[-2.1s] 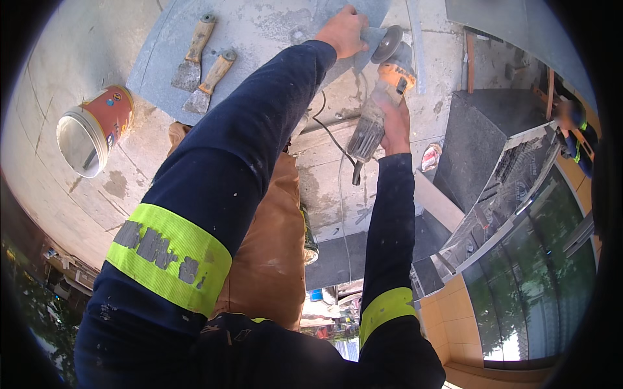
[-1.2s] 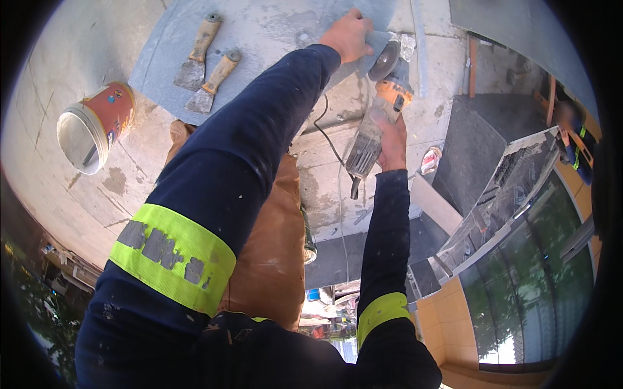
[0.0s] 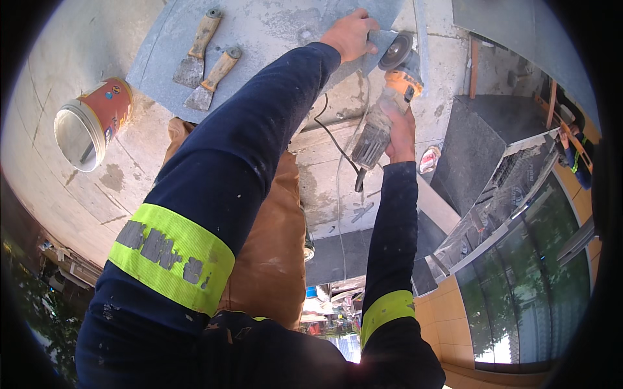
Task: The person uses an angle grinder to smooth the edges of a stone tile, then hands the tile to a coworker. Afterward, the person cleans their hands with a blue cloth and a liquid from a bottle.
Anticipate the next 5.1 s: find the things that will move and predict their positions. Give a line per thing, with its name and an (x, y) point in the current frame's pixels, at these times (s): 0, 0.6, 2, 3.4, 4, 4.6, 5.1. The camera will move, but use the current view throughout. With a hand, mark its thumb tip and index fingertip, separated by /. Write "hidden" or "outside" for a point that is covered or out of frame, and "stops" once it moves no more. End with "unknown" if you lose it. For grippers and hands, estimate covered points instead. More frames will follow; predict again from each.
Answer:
orange and grey angle grinder: (388, 107) (386, 107) (383, 110) (372, 199) (371, 183) (382, 192) (380, 132)
small grey stone tile piece: (375, 49) (377, 48) (376, 45) (328, 60) (332, 88) (341, 50) (350, 43)
left hand: (375, 49)/(376, 28) (376, 48)/(378, 27) (374, 48)/(376, 26) (320, 66)/(319, 50) (320, 94)/(315, 84) (349, 67)/(349, 53) (356, 42)/(362, 33)
right hand: (383, 104)/(389, 91) (383, 103)/(387, 93) (381, 108)/(385, 96) (372, 206)/(368, 188) (354, 195)/(375, 191) (379, 197)/(376, 182) (386, 127)/(381, 116)

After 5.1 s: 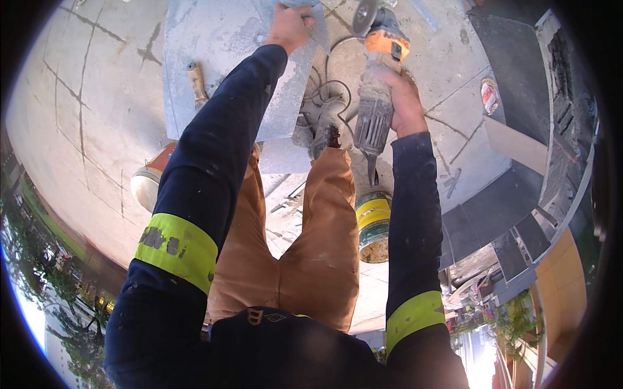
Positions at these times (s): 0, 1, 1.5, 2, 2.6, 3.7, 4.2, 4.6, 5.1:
orange and grey angle grinder: (381, 78) (373, 65) (375, 67) (375, 68) (375, 73) (375, 77) (394, 64) (411, 140) (398, 180)
small grey stone tile piece: (311, 21) (335, 29) (338, 28) (339, 28) (339, 29) (340, 29) (338, 26) (320, 26) (227, 62)
left hand: (314, 18)/(316, 8) (327, 14)/(323, 5) (332, 17)/(329, 10) (333, 15)/(329, 8) (333, 16)/(330, 10) (334, 16)/(332, 10) (336, 21)/(329, 7) (326, 35)/(311, 12) (222, 75)/(210, 67)
right hand: (378, 69)/(374, 63) (365, 59)/(365, 55) (370, 63)/(369, 58) (370, 67)/(369, 62) (371, 71)/(370, 66) (373, 75)/(370, 72) (394, 56)/(388, 59) (419, 138)/(408, 131) (382, 198)/(400, 167)

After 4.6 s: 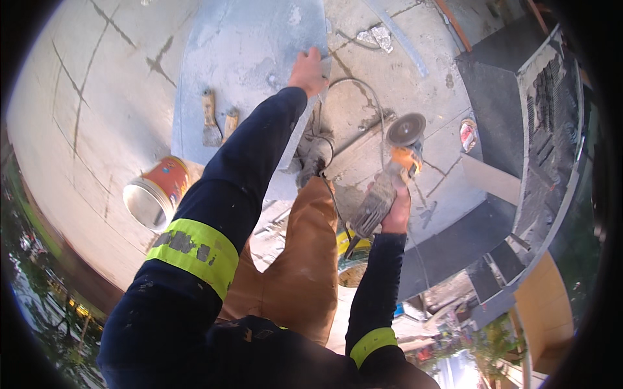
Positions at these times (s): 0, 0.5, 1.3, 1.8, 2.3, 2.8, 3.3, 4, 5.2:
orange and grey angle grinder: (391, 178) (378, 212) (379, 244) (219, 320) (223, 341) (205, 350) (249, 383) (276, 386) (443, 354)
small grey stone tile piece: (323, 70) (249, 101) (66, 186) (112, 185) (85, 215) (94, 251) (99, 257) (111, 259) (69, 345)
left hand: (328, 79)/(317, 56) (243, 111)/(233, 103) (58, 207)/(54, 181) (105, 178)/(114, 185) (70, 205)/(78, 218) (81, 233)/(88, 253) (80, 237)/(93, 258) (88, 241)/(106, 256) (66, 337)/(102, 382)
right hand: (398, 177)/(389, 170) (365, 225)/(380, 201) (319, 282)/(395, 245) (254, 332)/(288, 337) (256, 346)/(287, 362) (241, 353)/(271, 373) (263, 367)/outside (288, 374)/outside (401, 364)/(454, 346)

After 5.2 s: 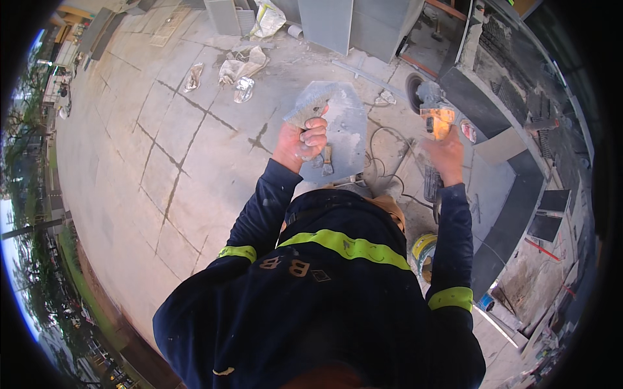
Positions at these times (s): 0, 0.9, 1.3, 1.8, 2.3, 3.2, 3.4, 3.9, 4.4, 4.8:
orange and grey angle grinder: (435, 126) (379, 136) (379, 136) (402, 132) (406, 134) (411, 134) (411, 136) (415, 141) (404, 146) (416, 144)
small grey stone tile piece: (310, 111) (322, 123) (327, 126) (339, 126) (343, 125) (350, 128) (352, 128) stops
left hand: (309, 110)/(327, 107) (321, 114)/(327, 118) (327, 116)/(334, 116) (332, 118)/(343, 119) (335, 118)/(344, 121) (344, 120)/(352, 125) (346, 118)/(354, 123) (349, 119)/(356, 123) (355, 117)/(361, 118) (354, 120)/(360, 125)
right hand: (425, 140)/(444, 130) (383, 162)/(397, 141) (385, 164)/(399, 144) (404, 159)/(418, 139) (408, 161)/(422, 139) (412, 162)/(427, 144) (412, 164)/(428, 145) (415, 168)/(431, 149) (408, 176)/(424, 155) (415, 172)/(433, 152)

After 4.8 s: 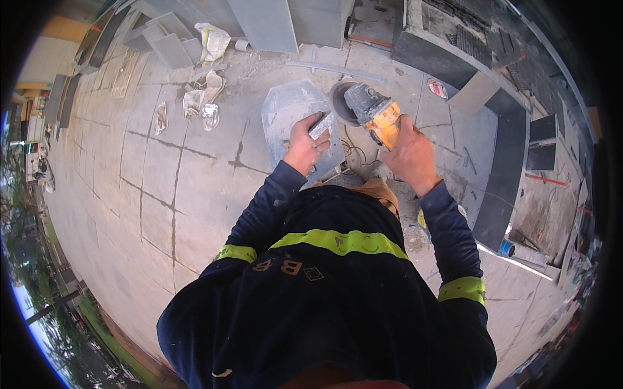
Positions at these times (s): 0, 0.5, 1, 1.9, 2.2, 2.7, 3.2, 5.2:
orange and grey angle grinder: (382, 121) (435, 115) (443, 134) (374, 115) (378, 116) (383, 115) (386, 114) (419, 118)
small grey stone tile piece: (320, 124) (303, 110) (301, 102) (310, 121) (313, 118) (318, 115) (322, 113) (333, 112)
left hand: (316, 116)/(323, 120) (305, 115)/(319, 112) (297, 109)/(313, 105) (303, 113)/(311, 116) (305, 112)/(313, 114) (309, 109)/(317, 113) (312, 106)/(321, 110) (327, 114)/(341, 116)
right hand: (390, 148)/(401, 124) (425, 126)/(436, 114) (438, 131)/(440, 121) (382, 143)/(394, 123) (387, 144)/(398, 124) (390, 143)/(402, 123) (393, 142)/(405, 119) (422, 142)/(435, 127)

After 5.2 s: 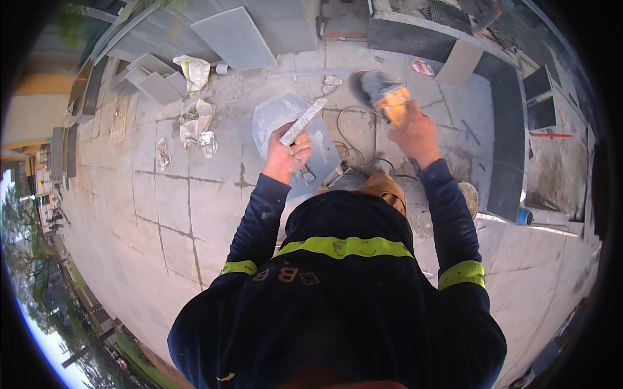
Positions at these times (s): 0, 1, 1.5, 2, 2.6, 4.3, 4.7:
orange and grey angle grinder: (391, 105) (484, 120) (485, 75) (487, 61) (452, 41) (432, 36) (434, 37)
small grey stone tile piece: (303, 122) (347, 74) (389, 54) (428, 21) (391, 9) (396, 7) (397, 6)
left hand: (297, 124)/(310, 124) (347, 76)/(366, 77) (376, 50)/(391, 52) (418, 18)/(420, 20) (389, 6)/(382, 6) (395, 3)/(388, 1) (396, 2)/(389, 0)
right hand: (400, 129)/(411, 111) (497, 115)/(483, 106) (494, 74)/(482, 67) (493, 58)/(480, 54) (454, 40)/(444, 39) (434, 37)/(426, 37) (436, 38)/(428, 38)

